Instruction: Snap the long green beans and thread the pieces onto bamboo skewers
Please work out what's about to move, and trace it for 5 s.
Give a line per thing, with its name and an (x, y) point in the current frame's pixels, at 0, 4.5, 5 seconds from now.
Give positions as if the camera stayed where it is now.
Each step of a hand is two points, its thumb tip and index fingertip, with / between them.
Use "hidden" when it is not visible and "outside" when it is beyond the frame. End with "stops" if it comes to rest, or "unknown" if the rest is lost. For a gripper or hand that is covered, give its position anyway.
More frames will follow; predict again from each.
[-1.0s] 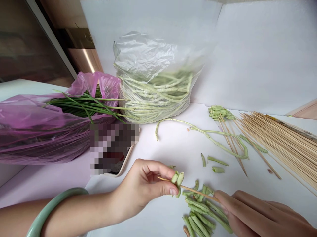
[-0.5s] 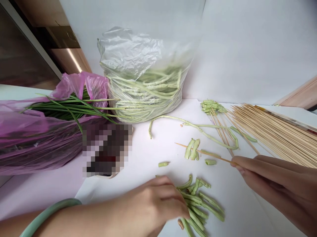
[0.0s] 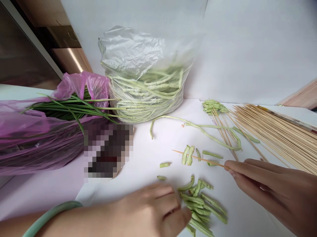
bamboo skewer with green bean pieces: (201, 159) (190, 177) (194, 168)
short green bean piece: hidden (170, 173) (175, 164)
left hand: (183, 227)/(189, 224) (169, 167)/(168, 186) (179, 221)/(195, 200)

